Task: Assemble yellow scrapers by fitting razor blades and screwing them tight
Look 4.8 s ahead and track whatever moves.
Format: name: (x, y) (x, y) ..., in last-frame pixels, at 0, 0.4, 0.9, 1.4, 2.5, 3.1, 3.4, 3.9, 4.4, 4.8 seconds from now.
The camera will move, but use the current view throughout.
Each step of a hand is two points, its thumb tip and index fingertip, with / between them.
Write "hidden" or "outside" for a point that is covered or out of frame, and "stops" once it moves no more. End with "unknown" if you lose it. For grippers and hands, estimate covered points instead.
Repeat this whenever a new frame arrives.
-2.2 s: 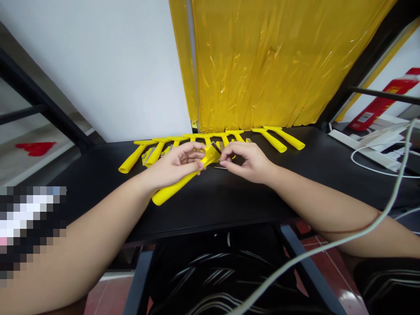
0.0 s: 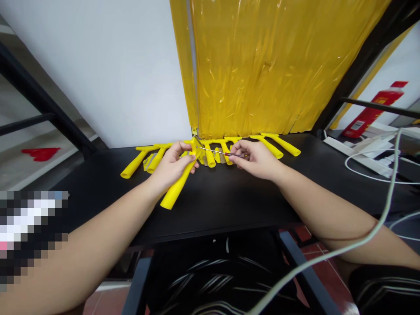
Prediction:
right hand: (229, 160)/(232, 158) (228, 161)/(231, 159) (228, 160)/(231, 158) (228, 151)/(232, 161) (225, 150)/(229, 163) (222, 156)/(227, 155) (223, 154)/(227, 155) (223, 158)/(229, 156) (224, 156)/(229, 156) (227, 149)/(229, 162)

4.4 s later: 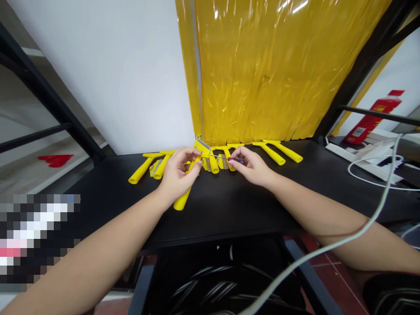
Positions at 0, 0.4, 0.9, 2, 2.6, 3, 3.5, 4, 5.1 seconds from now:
yellow scraper with fitted blade: (190, 179) (190, 179) (189, 177) (190, 175) (208, 173) (214, 167) (254, 149) stops
small screwdriver: (226, 158) (226, 159) (225, 161) (219, 187) (220, 189) stops
left hand: (201, 165)/(200, 157) (202, 165)/(197, 158) (201, 166)/(198, 158) (199, 158)/(192, 151) (207, 160)/(193, 149) (207, 162)/(193, 152) (210, 171)/(205, 167) (209, 175)/(207, 175) (209, 178)/(208, 178)
right hand: (228, 162)/(232, 162) (231, 156)/(233, 167) (227, 159)/(232, 168) (222, 190)/(224, 189) (208, 194)/(214, 176) (212, 191)/(212, 173) (252, 151)/(252, 154) (253, 155)/(257, 152) (245, 153)/(249, 146)

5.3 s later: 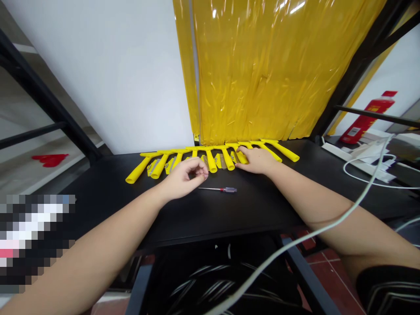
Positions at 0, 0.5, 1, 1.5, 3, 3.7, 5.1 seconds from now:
yellow scraper handle: (240, 156) (246, 147) (204, 159) (191, 163) (193, 167) (193, 168) (196, 165)
yellow clamp plate: hidden hidden hidden (249, 159) (228, 188) (226, 186) (238, 166)
steel razor blade: hidden hidden hidden (251, 158) (227, 184) (227, 181) (233, 182)
left hand: (206, 177)/(205, 177) (207, 177)/(206, 177) (213, 173)/(215, 167) (200, 164)/(196, 163) (203, 171)/(199, 169) (203, 171)/(198, 170) (203, 166)/(200, 167)
right hand: (236, 164)/(238, 152) (245, 149)/(247, 144) (223, 174)/(226, 171) (249, 154)/(251, 158) (240, 188)/(233, 188) (236, 189)/(234, 186) (236, 163)/(235, 154)

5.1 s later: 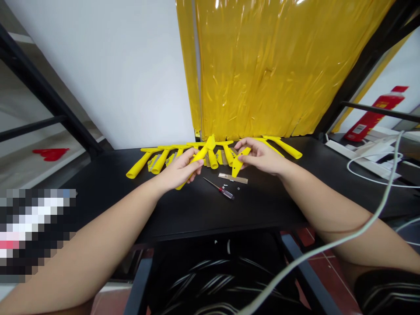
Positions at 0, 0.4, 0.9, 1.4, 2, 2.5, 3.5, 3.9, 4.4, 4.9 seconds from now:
yellow scraper handle: (197, 160) (205, 167) (204, 168) (204, 167) (204, 169) (204, 169) (204, 169) (205, 169) stops
yellow clamp plate: (240, 162) (247, 168) (249, 171) (252, 175) stops
steel razor blade: (233, 179) (233, 179) (235, 178) (235, 168) (234, 163) (234, 153) (234, 158) (235, 159) (230, 165) (229, 167)
left hand: (204, 161)/(200, 163) (207, 174)/(204, 170) (207, 175)/(204, 171) (205, 174)/(201, 171) (206, 176)/(202, 172) (206, 177)/(202, 173) (205, 177)/(202, 173) (206, 177)/(202, 174) (207, 178)/(205, 173) (208, 178)/(207, 171)
right hand: (237, 160)/(236, 150) (247, 173)/(238, 164) (240, 182)/(235, 176) (236, 174)/(237, 170) (233, 172)/(238, 166) (232, 159)/(235, 162) (231, 164)/(233, 157) (232, 165)/(231, 156) (226, 169)/(228, 160) (225, 174)/(226, 163)

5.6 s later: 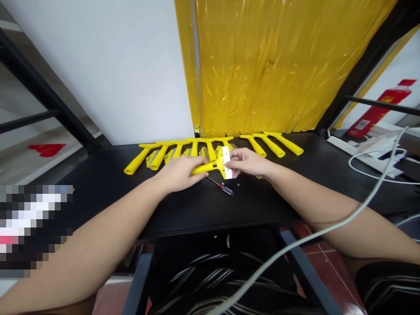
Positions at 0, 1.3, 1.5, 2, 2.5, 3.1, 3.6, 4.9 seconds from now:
yellow clamp plate: (257, 176) (257, 176) (257, 176) (257, 176) (257, 176) (257, 176) (250, 170) (225, 164)
steel razor blade: (227, 163) (234, 153) (234, 153) (232, 158) (227, 162) (225, 162) (224, 162) (231, 167)
left hand: (207, 174)/(206, 168) (204, 170)/(201, 166) (204, 171)/(201, 167) (205, 170)/(201, 167) (207, 173)/(205, 169) (206, 173)/(202, 170) (205, 172)/(203, 167) (207, 174)/(221, 166)
right hand: (221, 168)/(227, 167) (228, 159)/(233, 151) (230, 156)/(232, 144) (228, 156)/(240, 152) (223, 162)/(228, 152) (228, 156)/(231, 153) (250, 172)/(249, 167) (224, 159)/(230, 157)

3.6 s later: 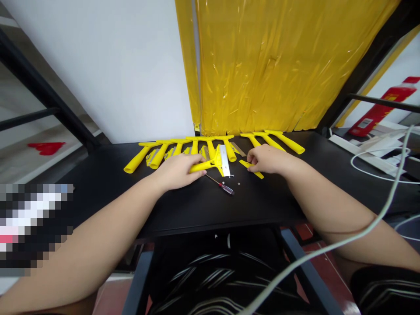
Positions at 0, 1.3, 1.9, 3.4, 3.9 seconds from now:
yellow clamp plate: (251, 169) (226, 162) stops
steel razor blade: (224, 161) (231, 165) (230, 160) (232, 165) (233, 163)
left hand: (206, 171)/(204, 166) (208, 173)/(222, 165) (206, 171)/(221, 164) (208, 173)/(222, 169) (208, 172)/(224, 167)
right hand: (251, 171)/(250, 166) (225, 158)/(231, 156) (220, 163)/(228, 157) (223, 160)/(232, 153) (224, 156)/(228, 146)

